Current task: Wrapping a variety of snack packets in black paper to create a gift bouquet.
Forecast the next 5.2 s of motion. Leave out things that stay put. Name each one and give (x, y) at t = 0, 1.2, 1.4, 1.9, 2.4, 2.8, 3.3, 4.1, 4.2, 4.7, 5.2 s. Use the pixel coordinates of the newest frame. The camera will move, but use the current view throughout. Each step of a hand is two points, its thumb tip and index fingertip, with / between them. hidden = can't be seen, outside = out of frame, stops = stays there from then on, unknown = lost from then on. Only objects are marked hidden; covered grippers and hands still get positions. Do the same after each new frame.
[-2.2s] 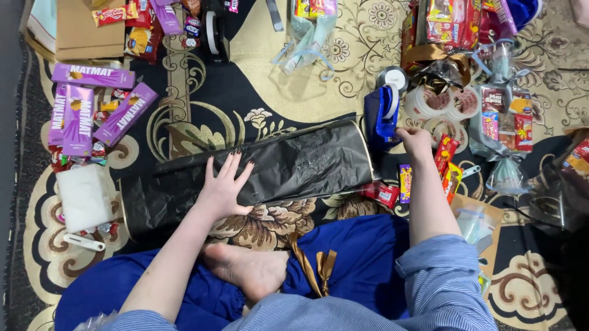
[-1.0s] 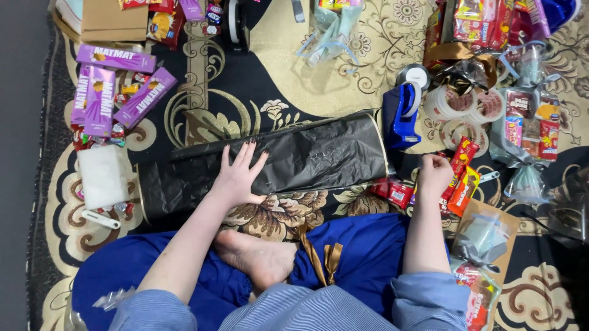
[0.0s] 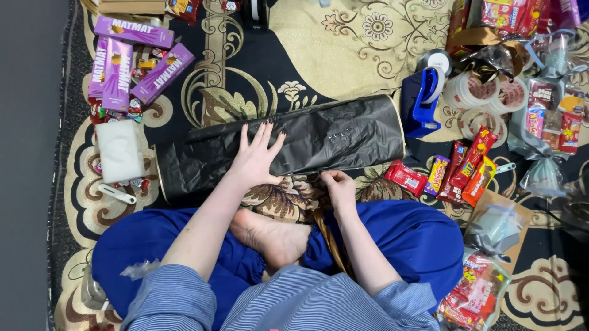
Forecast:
piece of clear tape: (320, 174) (317, 169) (317, 172) (316, 169) (315, 166) (314, 164) (314, 161) (313, 168) stops
left hand: (277, 178)/(282, 135) (279, 178)/(282, 134) (278, 178)/(281, 134) (278, 179)/(283, 136) (279, 179)/(309, 149) (279, 179)/(310, 154) (280, 178)/(306, 152) (307, 164)/(306, 151) (308, 165)/(306, 152) (309, 163)/(307, 149) (309, 162)/(303, 158)
right hand: (323, 175)/(323, 177) (319, 172)/(318, 172) (320, 175)/(320, 175) (320, 173)/(319, 172) (317, 172)/(317, 171) (315, 171)/(316, 171) (321, 170)/(320, 165) (318, 175)/(322, 169) (320, 174)/(322, 168) (319, 170)/(320, 164) (319, 173)/(321, 170)

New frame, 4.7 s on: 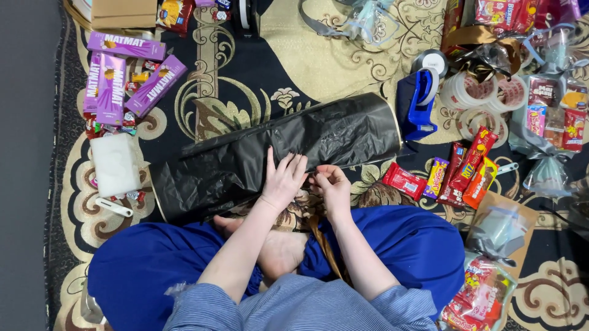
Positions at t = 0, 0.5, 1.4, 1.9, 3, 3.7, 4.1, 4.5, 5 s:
snack bundle wrapped in black paper and clear film: (276, 154) (275, 153) (274, 151) (273, 150) (306, 144) (293, 125) (301, 123) (294, 115) (303, 114)
left hand: (307, 169)/(304, 155) (307, 168)/(301, 165) (304, 174)/(304, 163) (275, 190)/(273, 184) (327, 150)/(335, 133) (276, 150)/(264, 134) (285, 171)/(269, 145) (309, 209)/(312, 195) (283, 161)/(278, 150)
right hand: (317, 175)/(319, 169) (318, 179)/(320, 175) (316, 181)/(320, 184) (273, 137)/(267, 113) (329, 144)/(330, 143) (329, 148)/(336, 132) (324, 166)/(336, 146) (335, 188)/(315, 177) (348, 160)/(350, 148)

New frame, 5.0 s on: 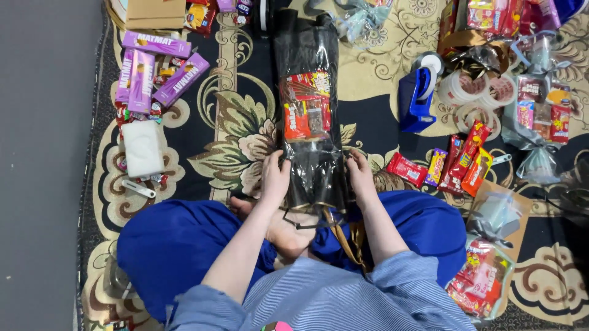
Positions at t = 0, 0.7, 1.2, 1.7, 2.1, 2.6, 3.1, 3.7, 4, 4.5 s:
snack bundle wrapped in black paper and clear film: (308, 115) (277, 108) (256, 136) (259, 142) stops
left hand: (288, 161)/(283, 151) (249, 115)/(253, 96) (259, 118)/(265, 117) (273, 129)/(277, 121) stops
right hand: (349, 160)/(350, 149) (269, 150)/(287, 139) (346, 149)/(343, 137) (354, 168)/(348, 158) (326, 168)/(318, 163) (303, 155)/(300, 153) (296, 149)/(296, 147) (296, 175)/(296, 173) (286, 176)/(288, 174) (295, 164)/(295, 157)

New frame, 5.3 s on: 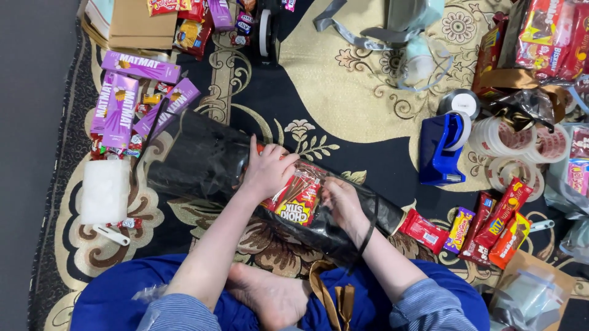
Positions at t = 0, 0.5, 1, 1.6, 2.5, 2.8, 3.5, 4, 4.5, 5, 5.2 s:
snack bundle wrapped in black paper and clear film: (271, 187) (274, 187) (271, 189) (286, 187) (320, 202) (319, 196) (346, 167) stops
gold satin ribbon: (338, 300) (338, 300) (338, 300) (338, 300) (338, 300) (338, 300) (338, 300) (362, 288) (363, 324) stops
left hand: (293, 165)/(296, 157) (294, 165)/(300, 155) (321, 210)/(322, 178) (309, 228)/(290, 219) (325, 224)/(327, 230) (297, 174)/(286, 159) (379, 290)/(389, 287) outside/(379, 329) outside outside outside
right hand: (324, 182)/(324, 180) (326, 180)/(324, 182) (389, 212)/(389, 217) (358, 188)/(354, 173) (385, 196)/(399, 175) (354, 220)/(364, 221) (470, 318)/(462, 310) outside outside outside outside

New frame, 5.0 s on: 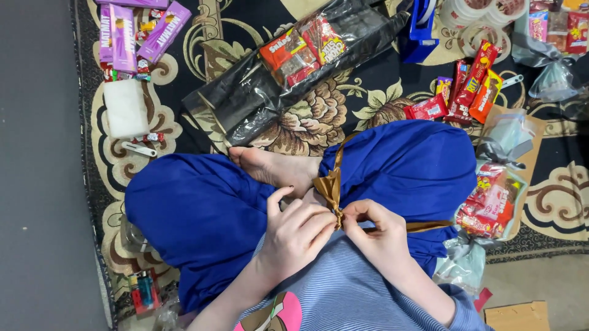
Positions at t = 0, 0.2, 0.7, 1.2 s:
left hand: (335, 220)/(336, 218) (329, 221)/(330, 216) (312, 220)/(312, 213) (324, 230)/(325, 217)
right hand: (347, 221)/(346, 214) (344, 223)/(345, 217) (367, 199)/(367, 194) (339, 218)/(338, 216)

